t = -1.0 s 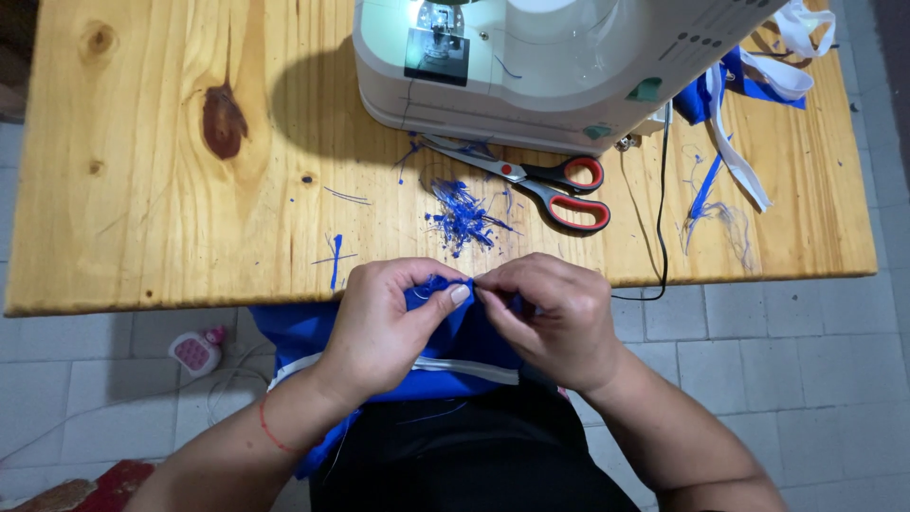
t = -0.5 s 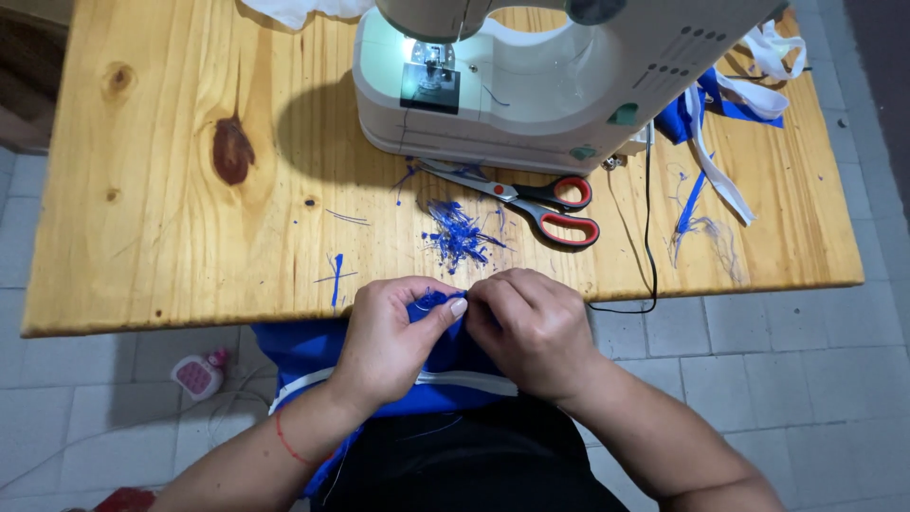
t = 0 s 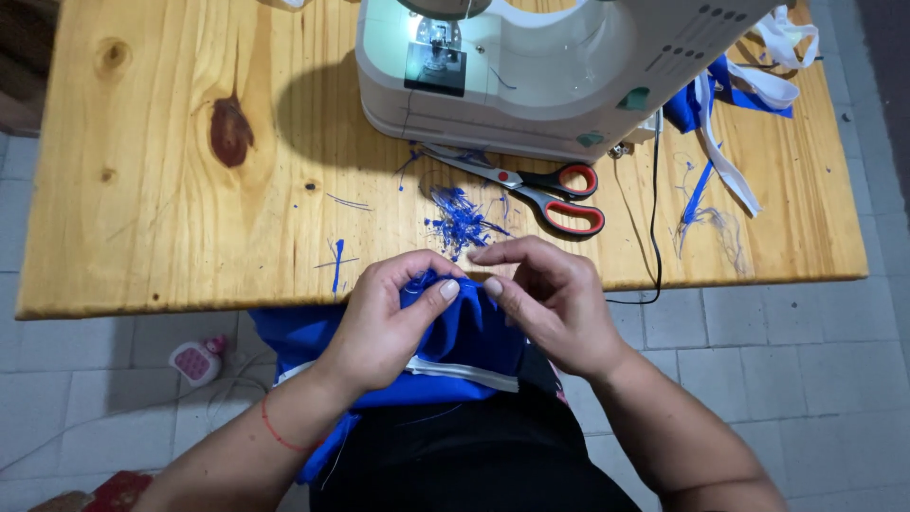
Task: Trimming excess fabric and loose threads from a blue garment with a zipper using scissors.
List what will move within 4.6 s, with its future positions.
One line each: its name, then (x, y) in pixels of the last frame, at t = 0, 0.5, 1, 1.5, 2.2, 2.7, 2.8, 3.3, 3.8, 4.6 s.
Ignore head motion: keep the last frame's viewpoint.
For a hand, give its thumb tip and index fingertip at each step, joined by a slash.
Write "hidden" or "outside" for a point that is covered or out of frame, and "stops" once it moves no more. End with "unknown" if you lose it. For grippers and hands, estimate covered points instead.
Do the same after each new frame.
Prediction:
left hand: (456, 278)/(469, 275) (472, 299)/(478, 296) (471, 298)/(474, 299) (463, 297)/(472, 301) (461, 304)/(466, 297) (462, 304)/(468, 299) (462, 304)/(467, 297) (466, 304)/(468, 297) (469, 308)/(472, 301) (451, 305)/(450, 305)
right hand: (482, 274)/(469, 250) (490, 289)/(483, 263) (490, 298)/(489, 298) (485, 297)/(486, 303) (488, 293)/(493, 293) (481, 295)/(481, 295) (480, 292)/(482, 294) (480, 299)/(490, 306) (486, 317)/(491, 312) (498, 303)/(527, 323)

